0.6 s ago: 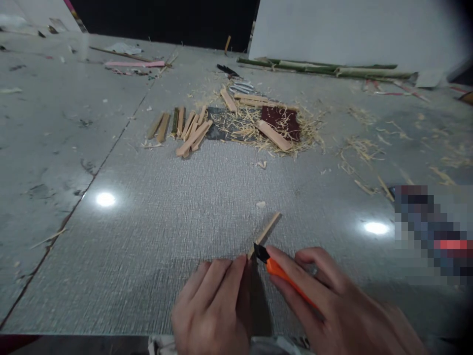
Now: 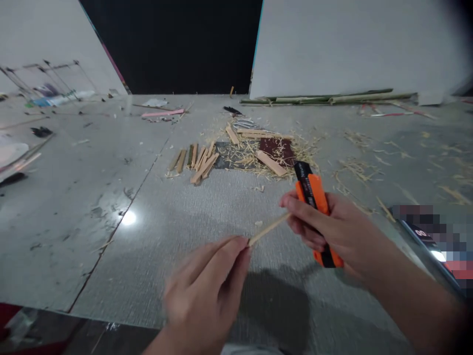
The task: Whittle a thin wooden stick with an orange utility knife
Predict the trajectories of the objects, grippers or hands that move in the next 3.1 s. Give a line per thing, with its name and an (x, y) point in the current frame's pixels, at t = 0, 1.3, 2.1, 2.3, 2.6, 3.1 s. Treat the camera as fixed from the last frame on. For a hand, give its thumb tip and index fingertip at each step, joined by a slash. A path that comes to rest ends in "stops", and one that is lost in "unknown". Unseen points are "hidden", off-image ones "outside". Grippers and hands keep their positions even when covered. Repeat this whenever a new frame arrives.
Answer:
thin wooden stick: (269, 229) (270, 207) (272, 207) stops
orange utility knife: (316, 215) (314, 197) (316, 196) (317, 196) stops
left hand: (239, 250)/(247, 246) (248, 201)/(247, 227) (248, 201)/(256, 217) (248, 213)/(254, 207) (249, 212)/(255, 208) (253, 212)/(256, 211)
right hand: (285, 196)/(285, 209) (283, 189)/(289, 197) (286, 189)/(295, 202) stops

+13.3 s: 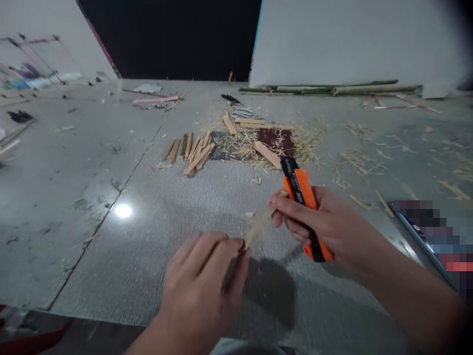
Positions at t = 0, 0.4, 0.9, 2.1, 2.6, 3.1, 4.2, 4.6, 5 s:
thin wooden stick: (260, 223) (277, 199) (261, 188) (268, 207) (270, 199) (266, 193) (266, 188) (270, 192) (278, 200)
orange utility knife: (305, 209) (318, 200) (283, 214) (322, 205) (323, 203) (319, 202) (303, 208) (290, 216) (320, 188)
left hand: (240, 251)/(245, 249) (263, 196)/(244, 232) (249, 185)/(235, 224) (256, 197)/(247, 236) (256, 209)/(258, 209) (248, 206)/(249, 210) (246, 207)/(249, 211) (251, 211)/(255, 214) (250, 220)/(254, 224)
right hand: (268, 199)/(275, 216) (287, 183)/(282, 195) (269, 212)/(268, 214) (289, 184)/(287, 200) (296, 179)/(293, 195) (307, 184)/(297, 203) (283, 200)/(296, 220) (271, 213)/(285, 229) (302, 183)/(314, 203)

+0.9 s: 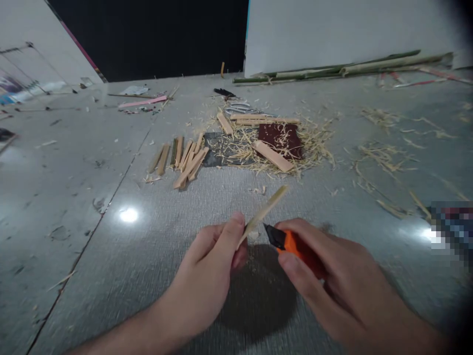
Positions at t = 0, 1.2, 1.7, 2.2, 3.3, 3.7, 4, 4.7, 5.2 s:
thin wooden stick: (263, 212) (275, 236) (277, 224) (271, 217) (270, 212) (276, 218) (288, 231) (275, 219) (284, 231)
orange utility knife: (297, 249) (353, 236) (353, 230) (348, 234) (325, 241) (307, 252) (343, 202) (302, 258) (358, 193)
left hand: (247, 210)/(232, 263) (257, 224)/(249, 279) (259, 239)/(262, 239) (248, 235)/(249, 243) (245, 239)/(248, 248) (252, 246)/(257, 255) (251, 260)/(256, 275) (248, 244)/(254, 266) (247, 252)/(254, 275)
right hand: (277, 249)/(275, 246) (302, 205)/(299, 221) (311, 196)/(307, 214) (330, 209)/(314, 228) (295, 230)/(315, 254) (280, 248)/(300, 268) (317, 196)/(335, 222) (274, 253)/(291, 268) (325, 189)/(349, 216)

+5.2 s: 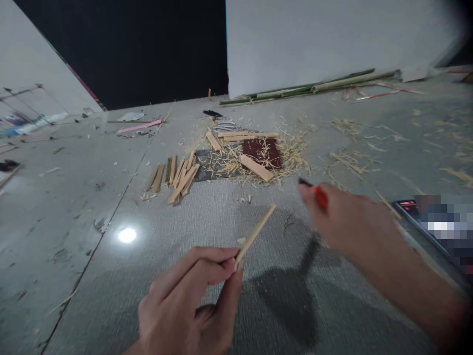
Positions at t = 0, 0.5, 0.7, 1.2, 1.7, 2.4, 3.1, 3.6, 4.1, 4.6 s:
thin wooden stick: (255, 233) (249, 223) (249, 225) (256, 231) (263, 237) (260, 230) (261, 230) (259, 232) (262, 232) (256, 232)
orange utility knife: (318, 196) (295, 216) (288, 235) (297, 212) (318, 237) (314, 242) (317, 239) (317, 239) (318, 239) (319, 235)
left hand: (227, 253)/(230, 272) (225, 245)/(229, 261) (225, 251)/(228, 261) (225, 258)/(226, 276) (231, 253)/(242, 266) (233, 241)/(240, 240) (233, 241)/(242, 240) (234, 243)/(245, 233) (236, 247)/(250, 241) (233, 249)/(242, 233)
right hand: (293, 195)/(315, 217) (282, 211)/(298, 243) (266, 232)/(288, 257) (281, 209)/(297, 229) (280, 209)/(277, 224) (275, 221)/(270, 227) (276, 218)/(271, 221) (277, 218)/(275, 222) (275, 220)/(272, 217) (282, 212)/(280, 212)

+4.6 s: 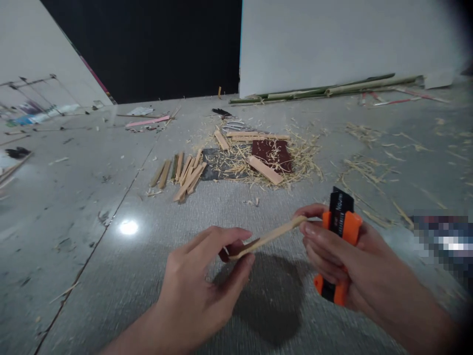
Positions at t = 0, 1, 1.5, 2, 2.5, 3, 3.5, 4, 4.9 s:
thin wooden stick: (268, 238) (264, 221) (261, 225) (260, 223) (256, 222) (253, 214) (264, 221) (261, 224) (255, 221)
orange utility knife: (338, 247) (307, 237) (289, 264) (287, 274) (281, 260) (293, 261) (283, 267) (307, 253) (275, 251)
left hand: (242, 254)/(253, 239) (238, 247)/(244, 249) (242, 252)/(246, 265) (238, 250)/(246, 262) (243, 250)/(253, 258) (236, 244)/(238, 252) (238, 248)/(247, 260) (239, 247)/(246, 260) (239, 248)/(244, 264)
right hand: (297, 219)/(293, 218) (296, 240)/(287, 245) (268, 254)/(276, 263) (261, 270)/(273, 286) (267, 249)/(279, 261) (267, 255)/(285, 275) (258, 264)/(274, 279) (281, 240)/(299, 264) (271, 234)/(283, 245)

